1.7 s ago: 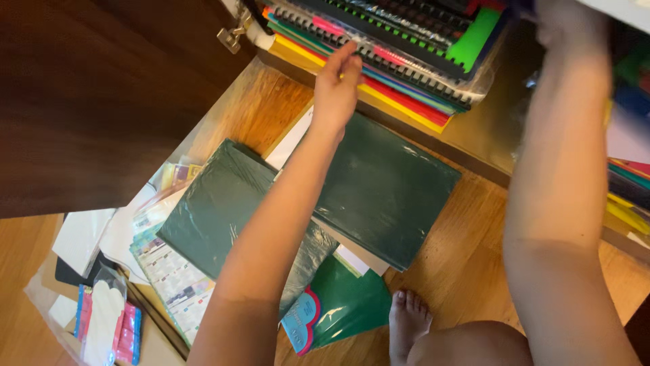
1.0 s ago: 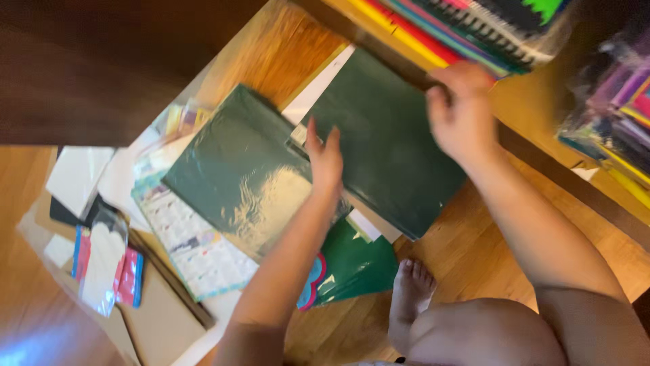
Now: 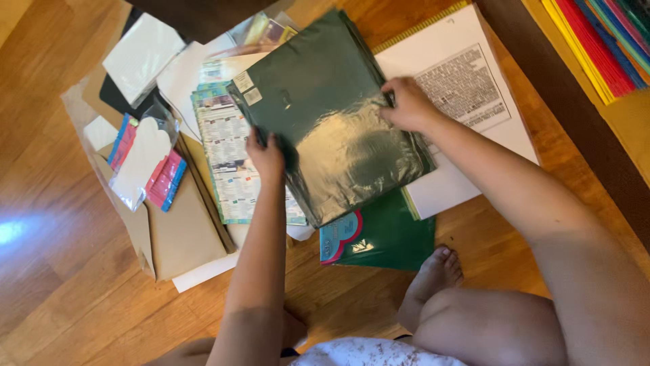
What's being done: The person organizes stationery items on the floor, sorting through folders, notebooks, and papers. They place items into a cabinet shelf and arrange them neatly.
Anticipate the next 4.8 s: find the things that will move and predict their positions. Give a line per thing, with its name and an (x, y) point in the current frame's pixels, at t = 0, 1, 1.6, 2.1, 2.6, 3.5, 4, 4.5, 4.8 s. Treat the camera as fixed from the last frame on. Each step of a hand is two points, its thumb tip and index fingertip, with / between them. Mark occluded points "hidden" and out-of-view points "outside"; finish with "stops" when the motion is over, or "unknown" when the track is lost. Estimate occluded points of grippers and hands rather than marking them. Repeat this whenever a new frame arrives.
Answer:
dark green plastic-covered folders: (330, 117) (326, 121) (340, 117) (320, 125) (320, 137) (387, 70) (423, 98) (400, 87) (395, 71)
tan paper sheet: hidden (256, 97) (285, 127) (453, 72) (510, 97) (510, 97) (510, 97) hidden hidden
left hand: (271, 133)/(253, 125) (263, 150)/(267, 135) (278, 147)/(280, 137) (278, 152)/(275, 142) (267, 159)/(266, 148) (335, 143)/(305, 104) (306, 178)/(304, 148) (322, 131)/(325, 105) (323, 124)/(321, 104)
right hand: (381, 109)/(387, 89) (390, 88)/(382, 80) (400, 74)/(386, 77) (536, 51)/(540, 51) (422, 85)/(405, 99) (471, 75)/(470, 46) (479, 107)/(483, 83) (492, 152)/(493, 98) (501, 109)/(544, 29)

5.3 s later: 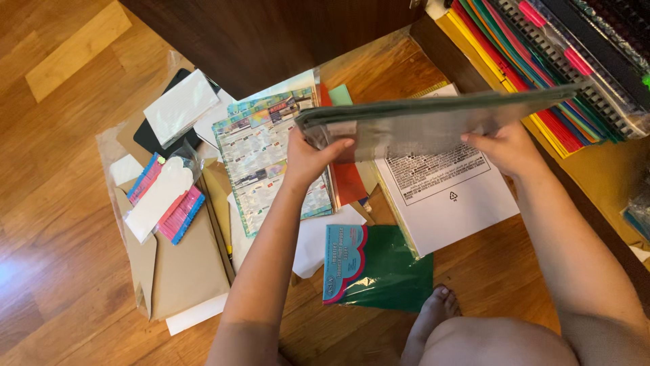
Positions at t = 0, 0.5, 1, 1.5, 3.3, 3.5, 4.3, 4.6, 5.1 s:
dark green plastic-covered folders: (427, 122) (425, 119) (403, 108) (545, 58) outside outside hidden hidden hidden
wrapped white paper pack with yellow folder: (442, 178) (442, 178) (442, 178) (442, 178) (442, 178) (442, 178) (447, 149) (449, 134) (516, 93)
left hand: (346, 143)/(334, 121) (348, 152)/(343, 139) (346, 131)/(342, 121) (380, 40)/(408, 53) unknown
right hand: (467, 138)/(470, 112) (457, 141)/(460, 119) (450, 166)/(443, 153) (619, 86)/(618, 56) outside outside (473, 160)/(481, 154) (486, 154)/(490, 140) (505, 140)/(507, 114)

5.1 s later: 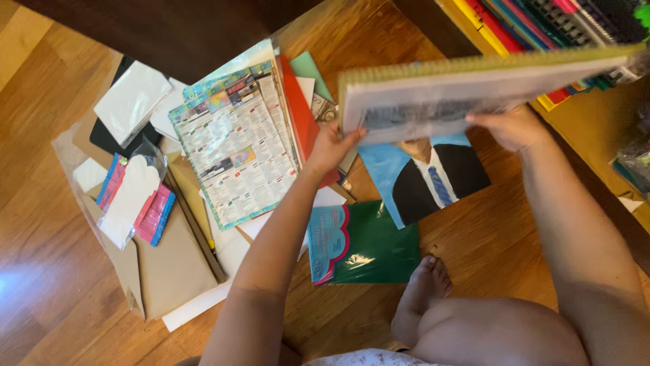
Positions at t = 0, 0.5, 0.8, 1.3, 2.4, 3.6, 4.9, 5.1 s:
wrapped white paper pack with yellow folder: (457, 97) (416, 137) (414, 160) (421, 164) (454, 85) (470, 95) (414, 139) (400, 177)
left hand: (362, 131)/(362, 121) (368, 174)/(361, 165) (376, 194)/(372, 188) (367, 190)/(361, 177) (345, 106)/(391, 77) (393, 101)/(394, 86) (353, 129)/(338, 111) (347, 165)/(329, 143)
right hand: (469, 119)/(469, 90) (461, 139)/(457, 115) (446, 147)/(451, 133) (456, 164)/(442, 157) (503, 120)/(485, 102) (489, 116)/(493, 103) (470, 131)/(455, 134) (443, 153)/(431, 160)

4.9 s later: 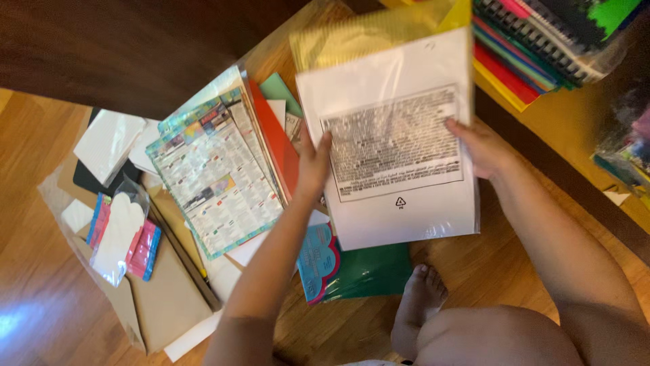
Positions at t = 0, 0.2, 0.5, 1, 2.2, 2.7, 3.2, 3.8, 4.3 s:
wrapped white paper pack with yellow folder: (391, 137) (382, 175) (386, 181) (372, 170) (442, 29) outside outside outside hidden
red punched sheet: (274, 137) (274, 137) (274, 137) (274, 137) (274, 137) (274, 137) (274, 137) (274, 137) (257, 159)
left hand: (327, 133)/(310, 114) (326, 169)/(306, 147) (334, 176)/(316, 165) (314, 148)/(313, 154) (326, 82)/(366, 67) outside outside (346, 43)/(366, 36) (192, 203)/(177, 205)
right hand: (447, 123)/(433, 127) (422, 147)/(412, 153) (426, 149)/(414, 158) (438, 138)/(416, 150) (517, 88)/(500, 57) outside outside outside (277, 147)/(283, 136)

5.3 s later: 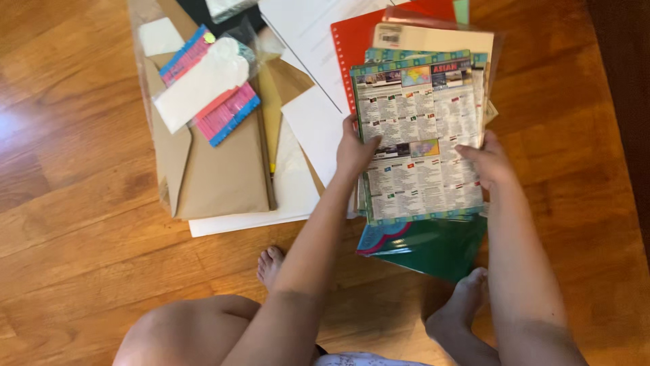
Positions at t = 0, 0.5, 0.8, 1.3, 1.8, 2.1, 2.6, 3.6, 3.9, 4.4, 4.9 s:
stack of colorful printed charts: (418, 142) (402, 153) (485, 96) (510, 114) (513, 90) (503, 87) (549, 141) stops
red punched sheet: (361, 43) (381, 35) outside (460, 89) outside hidden hidden hidden hidden hidden hidden
clear plastic sheet protector: hidden hidden hidden hidden (441, 53) (441, 53) (423, 63) (527, 91) (546, 78) (540, 75) (540, 75)
bundle of white printed papers: (310, 41) (310, 41) (310, 41) (310, 41) (310, 41) (310, 41) (310, 41) (388, 67) (410, 100) (374, 86) (351, 88)
left hand: (379, 138)/(351, 118) (360, 155)/(357, 136) (395, 121)/(396, 97) (417, 125)/(404, 70) (414, 111)/(407, 86) (442, 109)/(439, 100) (372, 106)/(343, 89) (358, 120)/(357, 115) (353, 147)/(355, 144) (372, 143)/(373, 136) (377, 155)/(375, 140)
right hand: (458, 147)/(470, 131) (443, 147)/(461, 123) (523, 125)/(542, 94) (536, 111)/(582, 71) (530, 97)/(549, 74) (576, 125)/(595, 87) (596, 154)/(626, 138) (574, 120)/(568, 96) (586, 130)/(605, 118) (412, 111)/(418, 84) (407, 58)/(410, 53)

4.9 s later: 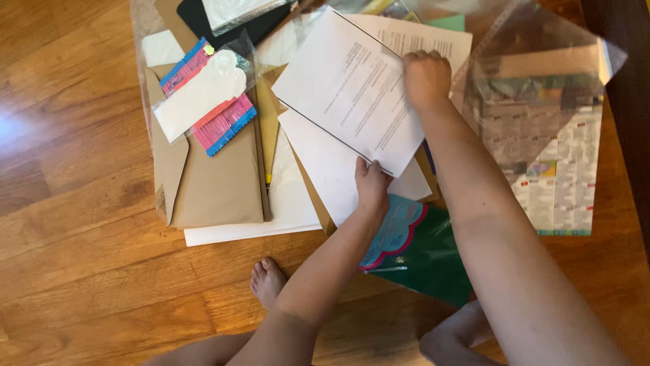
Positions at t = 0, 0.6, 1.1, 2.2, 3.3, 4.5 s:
bundle of white printed papers: (350, 91) (350, 83) (341, 85) (321, 159) (466, 201) (626, 149)
left hand: (375, 163)/(373, 148) (349, 148)/(349, 137) (357, 147)/(347, 141) (296, 187)/(281, 181) (355, 181)/(339, 159) (471, 134)/(466, 123)
right hand: (406, 69)/(409, 63) (415, 153)/(411, 149) (382, 43)/(398, 22) (365, 164)/(378, 137) (486, 190)/(481, 155) (592, 130)/(606, 107)

